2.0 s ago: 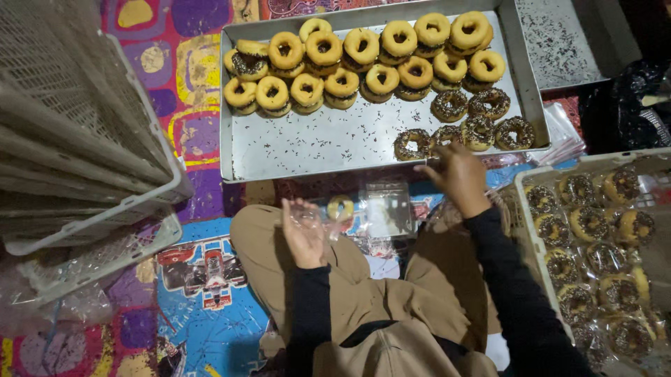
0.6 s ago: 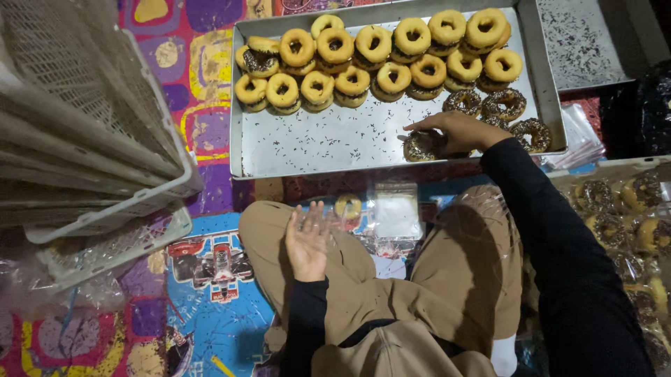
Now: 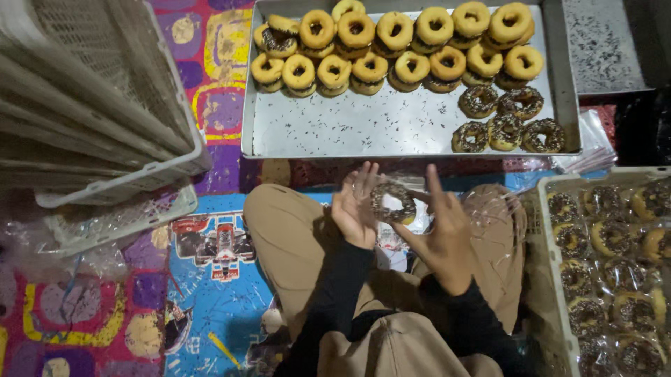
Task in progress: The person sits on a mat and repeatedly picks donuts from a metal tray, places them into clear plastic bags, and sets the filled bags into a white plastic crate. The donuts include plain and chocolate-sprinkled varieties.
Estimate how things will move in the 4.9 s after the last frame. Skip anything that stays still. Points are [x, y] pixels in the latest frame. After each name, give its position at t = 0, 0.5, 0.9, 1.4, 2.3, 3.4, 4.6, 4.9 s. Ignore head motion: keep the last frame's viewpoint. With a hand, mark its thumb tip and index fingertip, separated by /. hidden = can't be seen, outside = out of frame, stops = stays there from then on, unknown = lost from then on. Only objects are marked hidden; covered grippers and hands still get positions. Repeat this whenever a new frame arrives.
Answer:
chocolate-sprinkled donut: [393, 203] [382, 194] [411, 217] [358, 207] [287, 228] [488, 265] hidden hidden
bagged donut: [353, 200] [353, 200] [353, 200] [353, 200] [353, 200] [469, 266] hidden hidden
clear plastic bag: [380, 195] [387, 193] [409, 211] [365, 207] [287, 229] [481, 266] hidden hidden
left hand: [344, 187]/[356, 173] [369, 197]/[353, 167] [397, 216]/[387, 206] [349, 219]/[353, 209] [271, 237]/[267, 239] [470, 240]/[481, 243] [369, 214]/[350, 183] [326, 218]/[307, 197]
right hand: [392, 226]/[433, 169] [386, 198]/[403, 161] [432, 204]/[425, 172] [439, 182]/[432, 163] [320, 223]/[320, 216] [482, 285]/[529, 225] [543, 218]/[538, 203] [411, 200]/[414, 197]

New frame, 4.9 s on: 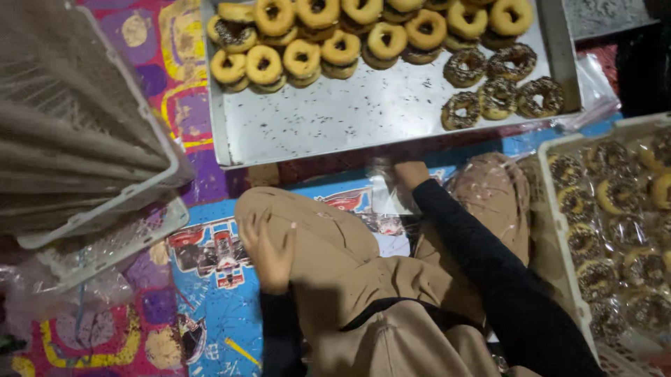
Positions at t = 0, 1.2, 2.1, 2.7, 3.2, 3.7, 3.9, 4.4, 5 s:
chocolate-sprinkled donut: [464, 67] [464, 67] [332, 174] [373, 153] [329, 173] [373, 195] [391, 240] [381, 245] [310, 238]
clear plastic bag: [386, 183] [332, 184] [318, 199] [326, 189] [318, 203] [366, 214] [383, 252] [375, 251] [304, 233]
left hand: [297, 226]/[272, 208] [302, 169]/[312, 165] [301, 188]/[296, 147] [305, 184]/[306, 153] [339, 205]/[306, 139] [321, 195]/[318, 163] [383, 208]/[379, 200] [374, 243]/[375, 232] [274, 200]/[277, 201]
right hand: [393, 178]/[397, 174] [427, 96]/[456, 68] [334, 208]/[373, 152] [371, 196]/[415, 176] [334, 217]/[385, 165] [369, 223]/[360, 171] [405, 217]/[398, 170] [395, 240]/[396, 230] [326, 232]/[330, 220]

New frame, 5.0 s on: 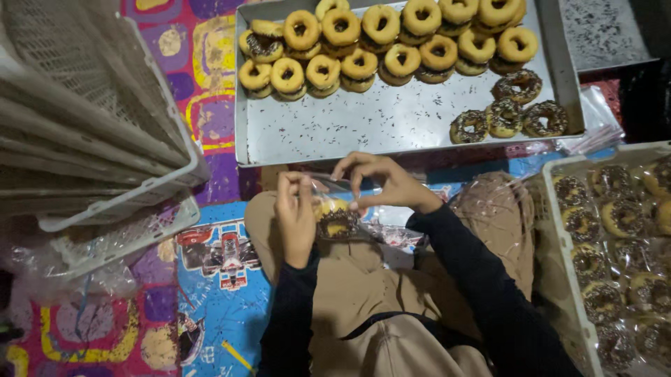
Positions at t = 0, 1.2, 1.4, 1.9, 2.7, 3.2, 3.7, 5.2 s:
chocolate-sprinkled donut: [335, 218] [337, 206] [357, 185] [356, 191] stops
chocolate-sprinkled donut: [517, 87] [517, 87] [517, 87] [517, 87] [517, 87] [417, 174] [371, 183] [344, 213]
clear plastic bag: [334, 207] [333, 207] [357, 186] [355, 192] stops
clear plastic bag: hidden [405, 198] [394, 193] [409, 192] [362, 170] [374, 161] [375, 185] [343, 206]
left hand: [307, 179]/[308, 182] [326, 206]/[317, 205] [351, 188]/[336, 177] [421, 188]/[423, 190] [324, 159]/[333, 154] [343, 148]/[357, 134] [347, 181]/[341, 157] [323, 171]/[323, 171]
right hand: [353, 212]/[357, 200] [403, 198]/[411, 192] [407, 190]/[408, 187] [419, 206]/[413, 199] [526, 102]/[537, 58] [421, 199]/[479, 157] [380, 183]/[413, 149] [364, 216]/[355, 186]

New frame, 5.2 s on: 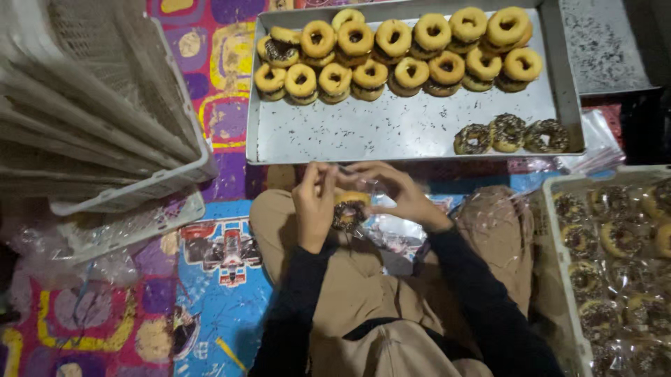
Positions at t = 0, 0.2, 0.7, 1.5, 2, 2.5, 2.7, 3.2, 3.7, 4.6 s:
chocolate-sprinkled donut: [360, 194] [360, 194] [360, 194] [513, 263] hidden hidden hidden hidden hidden hidden
chocolate-sprinkled donut: [350, 209] [333, 203] [382, 225] [531, 271] outside hidden hidden hidden hidden hidden
chocolate-sprinkled donut: [473, 139] [473, 139] [473, 139] [473, 139] [473, 139] [473, 139] [473, 139] [473, 139] [473, 139] [429, 166]
clear plastic bag: [360, 195] [360, 195] [360, 195] [507, 264] hidden hidden hidden hidden hidden hidden
clear plastic bag: [350, 202] [331, 200] [374, 223] [529, 269] outside hidden hidden hidden hidden hidden
clear plastic bag: hidden hidden hidden hidden hidden hidden [404, 199] [397, 202] [423, 204] [370, 169]
left hand: [333, 168]/[333, 168] [308, 183]/[302, 194] [352, 213]/[345, 202] [522, 257]/[528, 263] [474, 211]/[487, 215] [299, 195]/[308, 192] [298, 206]/[308, 200] [382, 199]/[377, 188] [440, 231]/[440, 220] [331, 162]/[356, 146]
right hand: [371, 212]/[363, 183] [349, 184]/[351, 188] [379, 226]/[379, 208] [517, 277]/[570, 226] [659, 314]/outside [605, 251]/[624, 222] [405, 205]/[409, 197] [411, 203]/[417, 200] [432, 223]/[431, 191] [442, 179]/[478, 111]

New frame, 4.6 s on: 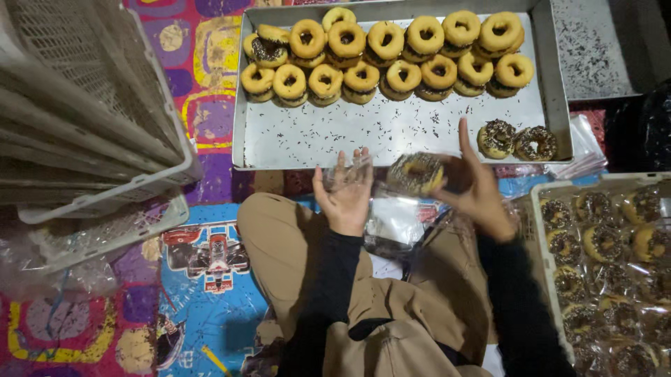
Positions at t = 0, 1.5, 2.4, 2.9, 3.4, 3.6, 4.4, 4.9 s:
chocolate-sprinkled donut: [416, 174] [390, 259] [304, 225] [348, 198] stops
clear plastic bag: [356, 176] [396, 245] [302, 227] [348, 199] stops
clear plastic bag: hidden hidden hidden [384, 208] [390, 204] [392, 206] [409, 211] [401, 197]
left hand: [316, 169]/[341, 151] [398, 240]/[403, 229] [285, 225]/[281, 229] [335, 192]/[330, 190] [377, 202]/[361, 188] [397, 200]/[393, 196] [416, 209]/[419, 206] [396, 187]/[396, 183]
right hand: [430, 189]/[466, 118] [412, 218]/[417, 211] [326, 222]/[328, 231] [400, 201]/[401, 196] [397, 200]/[402, 201] [401, 214]/[395, 211] [413, 229]/[410, 223] [458, 225]/[459, 198]

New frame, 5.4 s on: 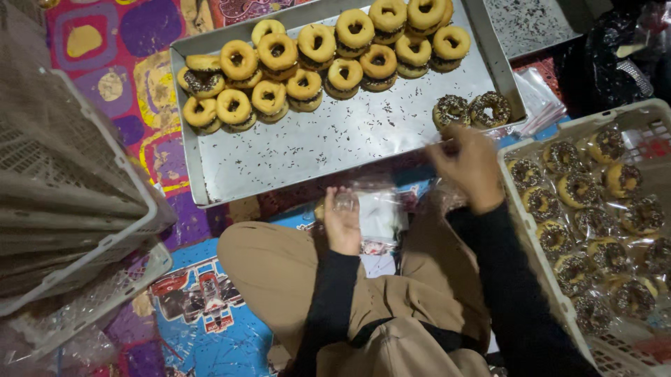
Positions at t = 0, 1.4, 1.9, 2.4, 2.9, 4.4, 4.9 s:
chocolate-sprinkled donut: [452, 112] [352, 215] [352, 223] [367, 250] hidden [342, 256] [484, 211]
clear plastic bag: [362, 201] [345, 219] [353, 227] [366, 254] [339, 266] [331, 256] [487, 212]
left hand: [330, 189]/[336, 190] [303, 212]/[321, 190] [319, 227]/[319, 198] [351, 262]/[343, 257] [334, 269]/[332, 261] [304, 247]/[302, 239] [336, 222]/[323, 200]
right hand: [428, 148]/[441, 139] [354, 246]/[377, 206] [353, 240]/[361, 202] [380, 256]/[363, 231] [355, 268]/[348, 254] [343, 264]/[333, 248] [501, 225]/[521, 199]

